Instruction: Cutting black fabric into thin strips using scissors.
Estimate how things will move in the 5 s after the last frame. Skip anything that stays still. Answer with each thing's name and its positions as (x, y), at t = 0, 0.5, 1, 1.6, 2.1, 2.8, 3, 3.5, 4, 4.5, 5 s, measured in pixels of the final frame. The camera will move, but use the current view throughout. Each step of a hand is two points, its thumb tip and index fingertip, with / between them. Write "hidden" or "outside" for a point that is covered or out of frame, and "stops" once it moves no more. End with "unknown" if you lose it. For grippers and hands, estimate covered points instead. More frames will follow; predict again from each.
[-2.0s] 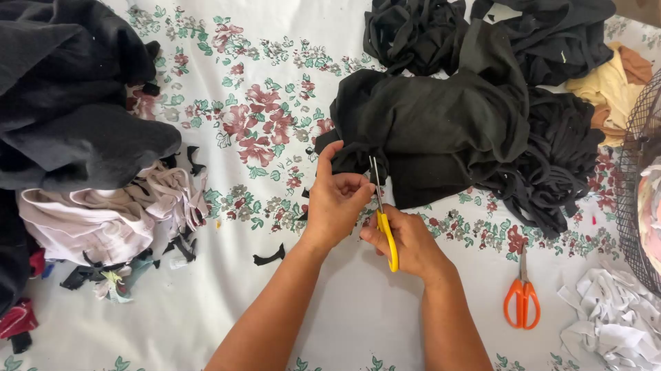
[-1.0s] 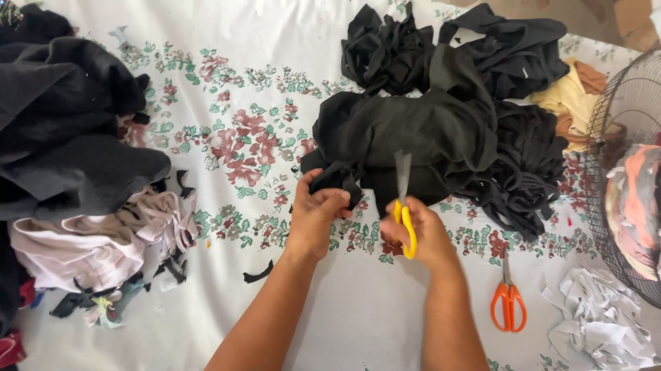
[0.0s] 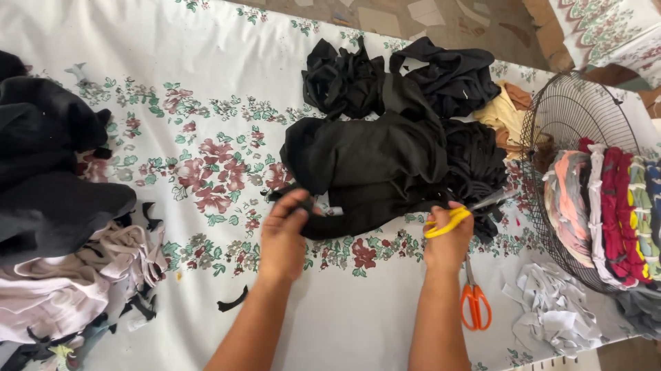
yellow-handled scissors: (465, 211) (400, 210) (429, 221) (452, 218) (390, 235) (376, 228) (378, 232) (385, 223) (387, 221) (384, 216) (375, 223)
long black fabric strip: (346, 221) (341, 229) (346, 244) (365, 243) (347, 246) (342, 251) (342, 251) (343, 253) (336, 252) (336, 249) (331, 250)
left hand: (304, 212)/(305, 195) (345, 266)/(356, 271) (312, 230)/(301, 199) (341, 255)/(346, 235) (336, 236)/(327, 197) (341, 238)/(340, 228) (337, 239)/(334, 230) (343, 237)/(338, 231) (340, 235)/(337, 233) (332, 222)/(340, 225) (337, 227)/(337, 220)
right hand: (439, 210)/(452, 205) (371, 222)/(381, 213) (416, 248)/(410, 227) (452, 227)/(446, 212) (361, 229)/(374, 214) (351, 237)/(358, 219) (352, 236)/(358, 225) (355, 241)/(360, 219) (357, 236)/(361, 215) (358, 229)/(360, 213) (349, 241)/(350, 217)

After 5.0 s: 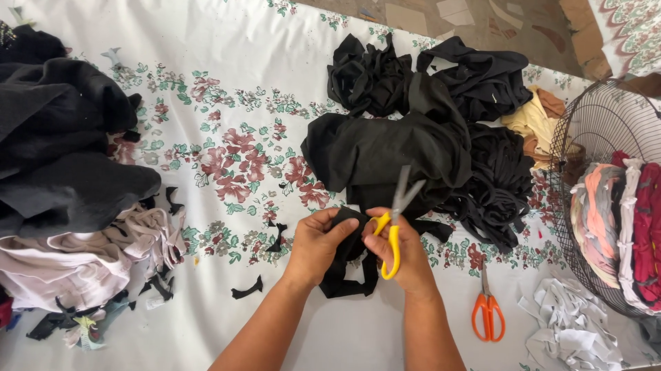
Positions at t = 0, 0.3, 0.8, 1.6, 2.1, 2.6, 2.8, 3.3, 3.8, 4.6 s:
yellow-handled scissors: (393, 222) (364, 236) (362, 237) (367, 241) (365, 240) (368, 241) (369, 241) (375, 247) (375, 249) (382, 244)
long black fabric strip: (348, 245) (335, 245) (335, 245) (334, 247) (333, 247) (331, 247) (333, 247) (333, 245) (334, 247) (339, 247)
left hand: (355, 223)/(356, 216) (340, 212)/(338, 207) (343, 213)/(335, 204) (344, 217)/(335, 193) (343, 215)/(332, 192) (339, 212)/(329, 190) (344, 218)/(334, 191) (338, 216)/(327, 184) (341, 224)/(329, 185) (347, 229)/(334, 180)
right hand: (366, 238)/(369, 214) (344, 265)/(351, 231) (343, 268)/(354, 247) (355, 276)/(358, 252) (348, 270)/(359, 249) (360, 275)/(361, 251) (359, 275)/(359, 249) (369, 279)/(369, 262) (375, 279)/(368, 262) (384, 284)/(373, 252)

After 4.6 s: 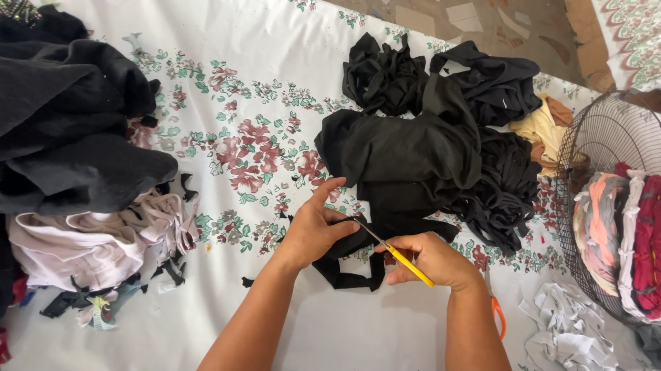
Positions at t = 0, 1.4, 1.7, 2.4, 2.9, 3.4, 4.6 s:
yellow-handled scissors: (386, 245) (401, 246) (400, 245) (391, 197) (408, 185) (403, 234) (393, 238)
long black fabric strip: (345, 245) (350, 249) (349, 248) (354, 241) (362, 242) (354, 242) (355, 247)
left hand: (354, 228)/(343, 180) (354, 236)/(347, 182) (353, 238)/(346, 183) (357, 220)/(347, 183) (361, 228)/(353, 191) (357, 222)/(349, 183) (364, 230)/(365, 207)
right hand: (387, 284)/(377, 252) (404, 280)/(396, 250) (404, 280)/(400, 253) (374, 210)/(367, 200) (380, 200)/(385, 184) (403, 266)/(394, 242) (398, 270)/(386, 248)

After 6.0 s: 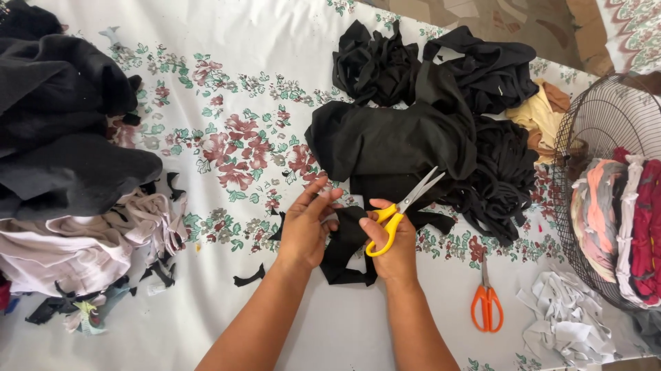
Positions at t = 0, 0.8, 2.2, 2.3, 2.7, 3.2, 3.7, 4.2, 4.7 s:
yellow-handled scissors: (400, 209) (333, 247) (388, 211) (400, 206) (403, 208) (393, 209) (396, 228) (397, 228) (407, 228)
long black fabric strip: (346, 239) (327, 216) (336, 228) (341, 225) (352, 228) (350, 234) (352, 238) stops
left hand: (324, 194)/(327, 180) (299, 179)/(285, 155) (308, 186)/(287, 164) (314, 188)/(293, 166) (360, 210)/(333, 170) (357, 208)/(361, 208) (362, 217)/(362, 211) (364, 223)/(359, 221) (367, 224)/(362, 221)
right hand: (365, 222)/(375, 204) (329, 260)/(319, 267) (358, 223)/(359, 214) (367, 212)/(376, 196) (366, 215)/(379, 203) (367, 227)/(368, 204) (388, 265)/(379, 220) (396, 263)/(387, 220) (410, 261)/(407, 227)

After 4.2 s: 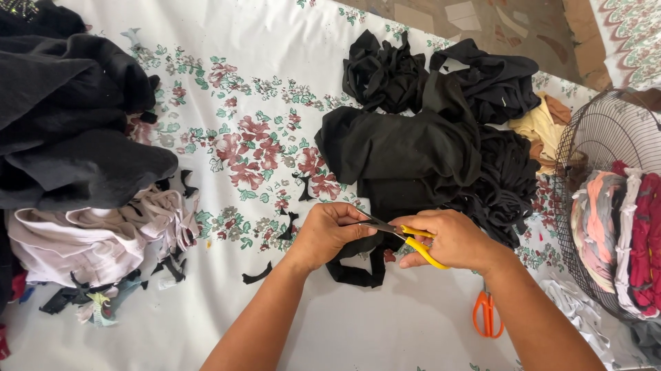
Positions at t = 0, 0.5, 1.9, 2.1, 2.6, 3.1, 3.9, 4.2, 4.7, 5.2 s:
yellow-handled scissors: (403, 235) (413, 235) (409, 224) (408, 223) (413, 222) (393, 244) (400, 217) (413, 216) (434, 220) (421, 227)
long black fabric strip: (358, 245) (359, 247) (363, 245) (360, 244) (360, 250) (353, 248) (356, 247) (363, 237) (366, 214) (354, 201)
left hand: (370, 229)/(366, 227) (373, 230)/(368, 227) (369, 227)/(367, 213) (364, 223)/(360, 211) (367, 227)/(369, 222) (355, 220)/(349, 206) (363, 240)/(350, 176) (356, 218)/(351, 191) (362, 227)/(350, 188) (377, 229)/(377, 229)
right hand: (401, 269)/(393, 227) (415, 268)/(412, 234) (379, 227)/(388, 205) (379, 231)/(384, 204) (380, 228)/(391, 209) (368, 235)/(378, 215) (369, 231)/(372, 211) (380, 222)/(388, 206) (400, 216)/(408, 210) (386, 220)/(394, 215)

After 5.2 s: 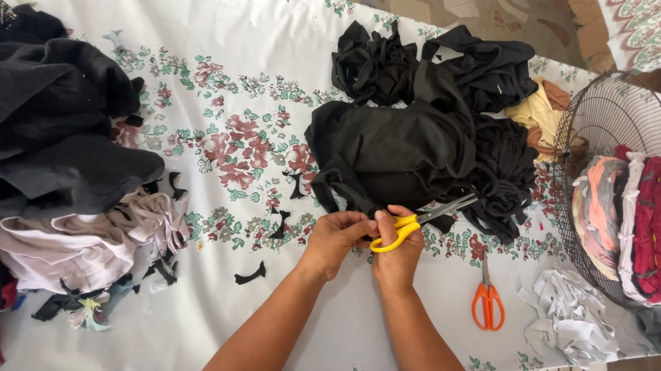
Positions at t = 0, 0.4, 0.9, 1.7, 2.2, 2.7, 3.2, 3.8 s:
yellow-handled scissors: (417, 221) (413, 224) (407, 221) (350, 236) (354, 232) stops
long black fabric strip: (349, 196) (347, 193) (346, 191) (331, 179) (336, 177) (333, 180) (330, 181) (326, 182)
left hand: (373, 224)/(373, 224) (360, 214)/(360, 214) (356, 211)/(356, 211) (340, 196)/(340, 197) (346, 202)/(343, 182) (342, 206)/(324, 185) (340, 208)/(324, 187) (338, 209)/(325, 192)
right hand: (381, 214)/(390, 209) (375, 220)/(383, 210) (372, 219)/(379, 206) (327, 259)/(332, 235) (333, 247)/(335, 230) (331, 251)/(339, 247) (330, 251)/(346, 249) (332, 253)/(348, 246)

